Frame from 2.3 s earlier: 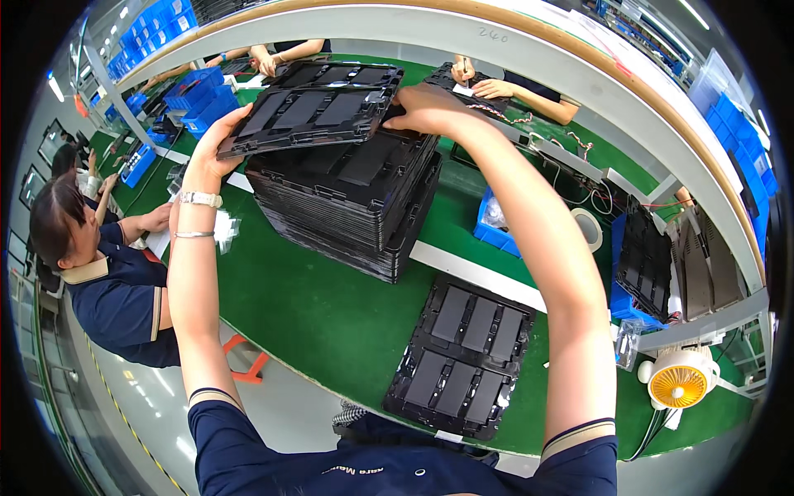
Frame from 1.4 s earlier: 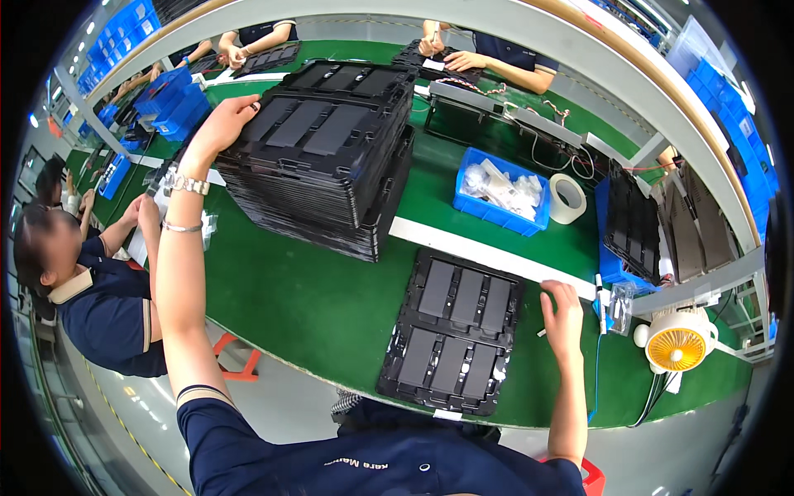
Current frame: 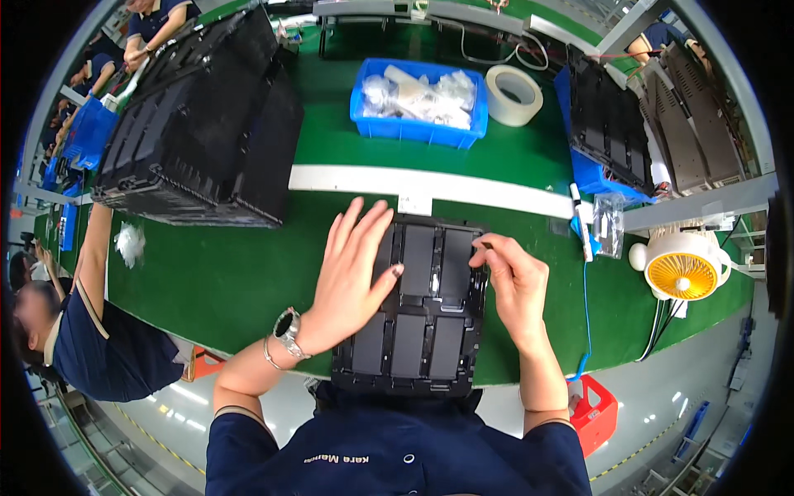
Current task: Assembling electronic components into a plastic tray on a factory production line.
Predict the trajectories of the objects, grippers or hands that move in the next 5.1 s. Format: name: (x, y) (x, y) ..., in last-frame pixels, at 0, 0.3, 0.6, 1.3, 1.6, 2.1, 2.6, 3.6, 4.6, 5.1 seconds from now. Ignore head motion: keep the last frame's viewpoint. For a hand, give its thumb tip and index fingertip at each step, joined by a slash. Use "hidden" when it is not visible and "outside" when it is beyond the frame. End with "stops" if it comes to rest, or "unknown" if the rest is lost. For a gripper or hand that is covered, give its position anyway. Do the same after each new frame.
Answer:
flat dark gray rectangular panel: (383, 252) (383, 252) (383, 252) (383, 252) (383, 252) (383, 252) (382, 260) (395, 263) (401, 271) (400, 272)
left hand: (393, 268)/(389, 212) (408, 293)/(408, 279) (409, 304)/(404, 292) (403, 307)/(400, 299) (402, 310)/(400, 301) (405, 318)/(401, 306) (371, 287)/(377, 261) (400, 302)/(417, 285) (401, 311)/(413, 300) (403, 313)/(410, 303)
right hand: (488, 249)/(479, 241) (448, 283)/(442, 275) (423, 302)/(425, 302) (417, 309)/(426, 310) (416, 310)/(427, 312) (415, 314)/(431, 316) (433, 274)/(441, 288) (433, 290)/(435, 295) (421, 298)/(422, 309) (421, 298)/(421, 309)

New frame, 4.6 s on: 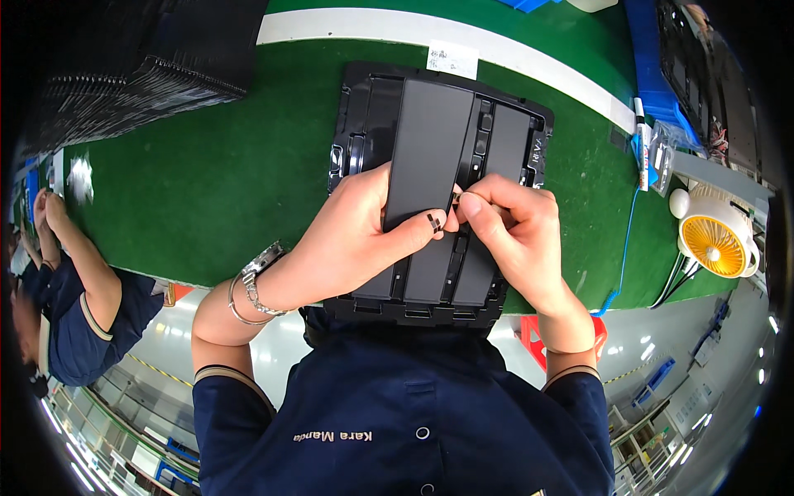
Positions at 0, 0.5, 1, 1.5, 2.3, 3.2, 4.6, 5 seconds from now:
flat dark gray rectangular panel: (428, 155) (429, 155) (430, 156) (420, 148) (396, 116) stops
flat dark gray rectangular panel: (469, 139) (469, 139) (469, 139) (469, 139) (469, 139) (469, 139) (448, 141) (453, 144)
left hand: (432, 217)/(449, 201) (436, 220)/(445, 205) (434, 220)/(449, 200) (431, 205)/(451, 190) (413, 193)/(418, 159) (425, 226)/(424, 203) (463, 203)/(474, 179) (460, 213)/(473, 190)
right hand: (464, 199)/(461, 216) (462, 200)/(459, 214) (462, 198)/(459, 214) (461, 186)/(480, 185) (459, 201)/(464, 199) (441, 228)/(459, 232) (491, 189)/(489, 197) (486, 189)/(478, 203)

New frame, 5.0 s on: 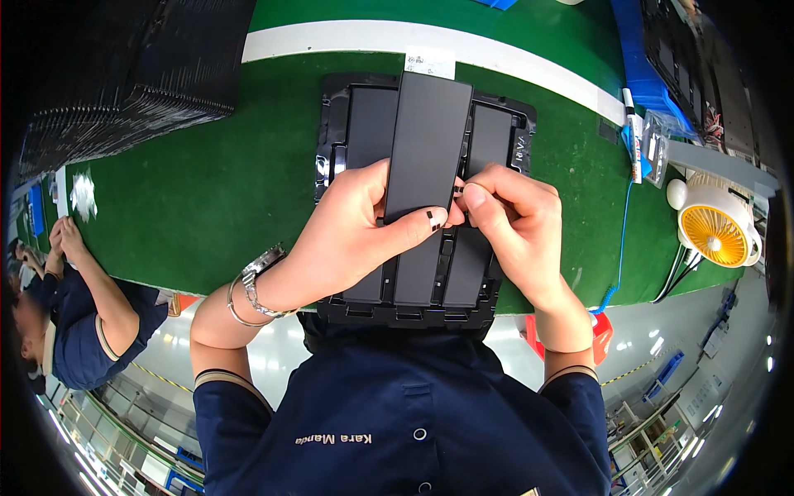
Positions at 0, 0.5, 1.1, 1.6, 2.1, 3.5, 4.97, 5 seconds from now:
flat dark gray rectangular panel: (427, 149) (427, 148) (419, 143) (433, 145) (432, 126) stops
flat dark gray rectangular panel: (490, 139) (490, 139) (490, 139) (490, 139) (490, 139) (490, 139) (430, 137) (431, 139)
left hand: (439, 216)/(452, 193) (437, 213)/(448, 188) (425, 199)/(445, 181) (423, 196)/(436, 122) (433, 191)/(422, 178) (445, 208)/(432, 197) (456, 192)/(466, 178) (456, 194)/(466, 180)
right hand: (465, 191)/(459, 206) (463, 190)/(459, 203) (471, 171)/(482, 178) (503, 158)/(497, 168) (452, 202)/(458, 201) (467, 210)/(483, 216) (485, 190)/(483, 195) (482, 191)/(481, 198)

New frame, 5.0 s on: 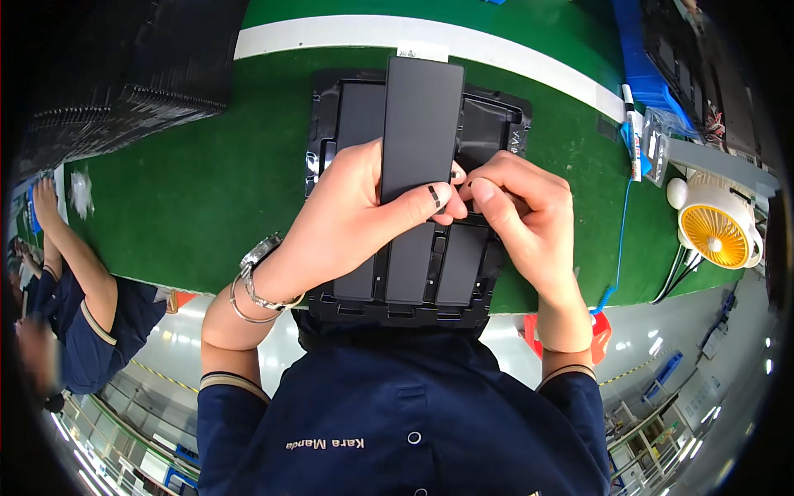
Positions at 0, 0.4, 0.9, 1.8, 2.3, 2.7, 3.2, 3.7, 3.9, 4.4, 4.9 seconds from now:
flat dark gray rectangular panel: (421, 133) (430, 143) (435, 146) (425, 144) (488, 148) (482, 146) stops
left hand: (446, 189)/(457, 175) (443, 203)/(447, 196) (440, 205)/(446, 196) (443, 199)/(456, 192) (474, 189)/(470, 100) (465, 198)/(482, 136) (429, 215)/(419, 205) (437, 217)/(426, 193) (441, 219)/(429, 192) (353, 282)/(357, 254) (362, 300)/(352, 271)
right hand: (475, 187)/(473, 194) (466, 192)/(462, 205) (465, 193)/(463, 205) (495, 160)/(497, 171) (547, 130)/(537, 141) (543, 136)/(535, 139) (443, 221)/(450, 218) (438, 222)/(450, 221) (445, 221)/(456, 224) (460, 230)/(473, 232) (463, 209)/(465, 221)

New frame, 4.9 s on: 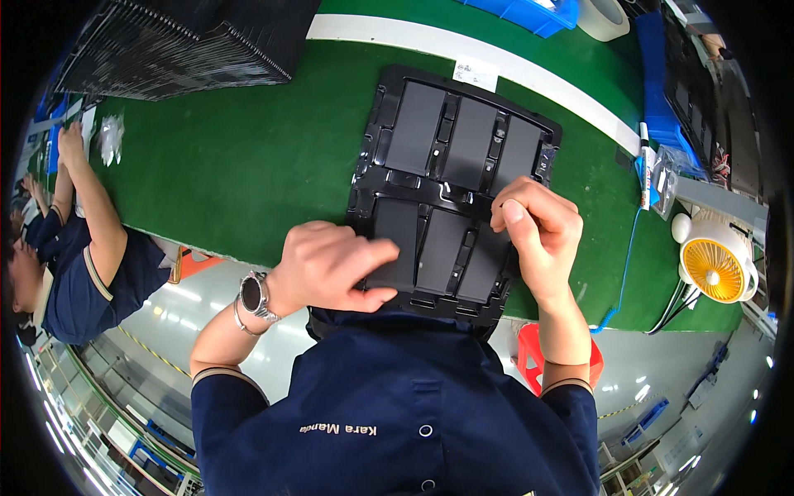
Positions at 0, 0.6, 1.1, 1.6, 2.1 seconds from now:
flat dark gray rectangular panel: (393, 244) (430, 189) (442, 169) (446, 174) (446, 177)
left hand: (389, 282)/(386, 252) (440, 250)/(460, 219) (453, 226)/(463, 206) (458, 235)/(456, 222) (451, 238)/(459, 212)
right hand: (499, 205)/(498, 217) (481, 225)/(483, 229) (476, 218)/(470, 228) stops

